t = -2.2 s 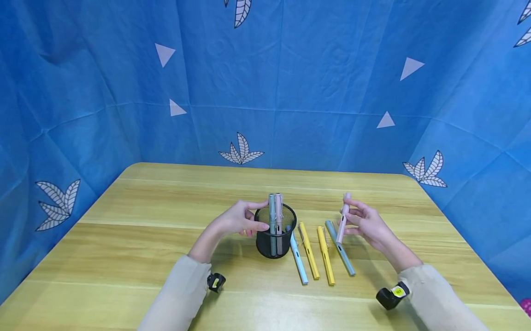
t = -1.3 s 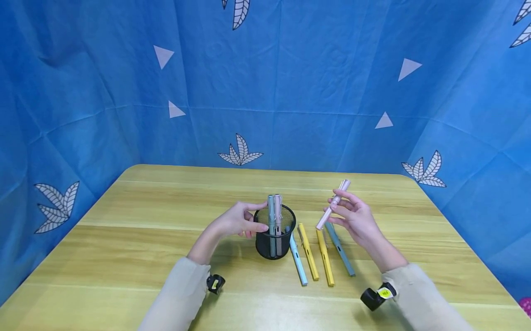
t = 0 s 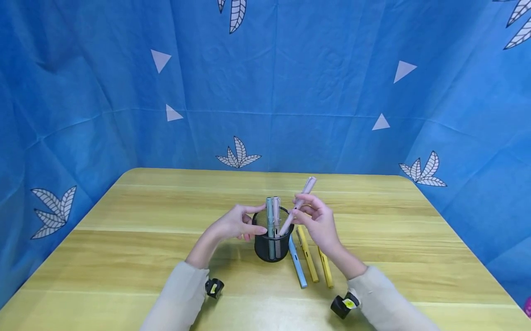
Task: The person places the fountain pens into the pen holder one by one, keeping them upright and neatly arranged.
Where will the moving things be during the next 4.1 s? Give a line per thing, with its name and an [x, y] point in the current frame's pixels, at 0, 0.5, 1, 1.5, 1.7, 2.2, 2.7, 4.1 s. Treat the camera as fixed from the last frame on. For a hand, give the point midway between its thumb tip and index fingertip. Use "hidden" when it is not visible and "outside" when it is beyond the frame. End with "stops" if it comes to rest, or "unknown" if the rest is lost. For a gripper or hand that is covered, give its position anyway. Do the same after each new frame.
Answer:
pale pink fountain pen: [297, 207] [290, 212] [289, 213] [287, 215] [287, 216] [284, 220] [272, 230] [280, 232]
right hand: [294, 204] [288, 207] [296, 197] [290, 202] [289, 202] [287, 205] [285, 212] [310, 217]

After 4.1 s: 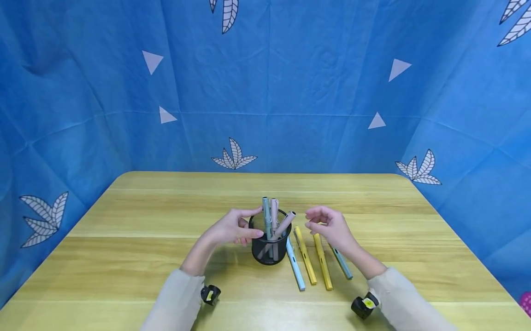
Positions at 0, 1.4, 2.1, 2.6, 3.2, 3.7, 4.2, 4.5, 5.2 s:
grey-blue fountain pen: [339, 255] [339, 255] [342, 254] [342, 255] [343, 253] [343, 249] [340, 237] [337, 230] [327, 216]
right hand: [307, 218] [329, 231] [330, 232] [327, 234] [326, 236] [329, 234] [328, 225] [329, 218] [328, 191]

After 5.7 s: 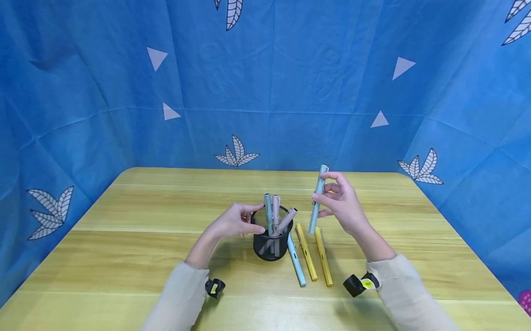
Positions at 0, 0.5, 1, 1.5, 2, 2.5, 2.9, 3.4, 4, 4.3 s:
grey-blue fountain pen: [318, 200] [301, 198] [296, 199] [288, 205] [284, 216] [282, 223] [276, 232] [276, 231] stops
right hand: [316, 186] [302, 188] [294, 191] [286, 200] [286, 206] [287, 200] [280, 211] [282, 212] [287, 213] [290, 211]

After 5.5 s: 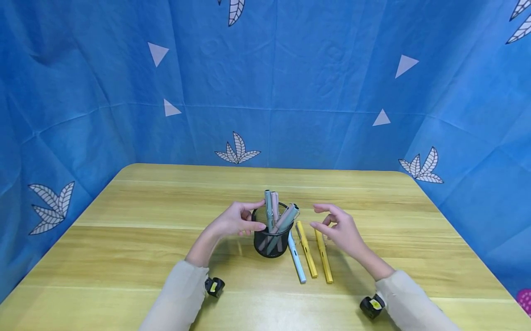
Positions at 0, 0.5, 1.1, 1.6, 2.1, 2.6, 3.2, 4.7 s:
right hand: [313, 215] [317, 217] [320, 225] [321, 227] [320, 227] stops

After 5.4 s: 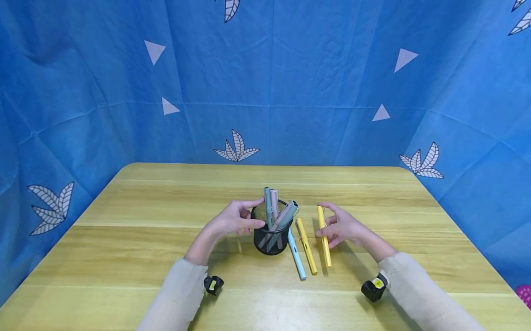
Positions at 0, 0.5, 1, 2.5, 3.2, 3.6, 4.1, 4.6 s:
yellow fountain pen: [324, 236] [326, 223] [328, 213] [314, 193] [300, 198] [289, 206] [281, 217] [276, 222]
right hand: [319, 217] [323, 203] [328, 192] [326, 178] [305, 183] [292, 193] [284, 200] [279, 207]

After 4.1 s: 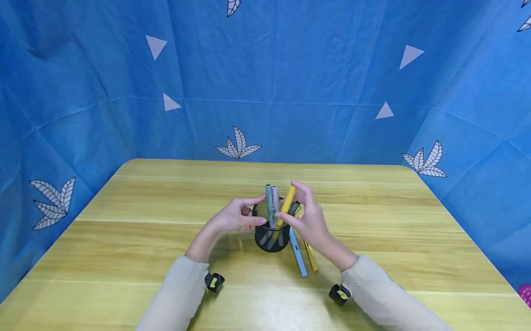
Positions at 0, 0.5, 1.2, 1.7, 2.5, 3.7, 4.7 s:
yellow fountain pen: [283, 214] [277, 219] [274, 223] stops
right hand: [286, 197] [281, 204] [282, 206] [293, 202] [303, 202] [309, 211] [308, 217]

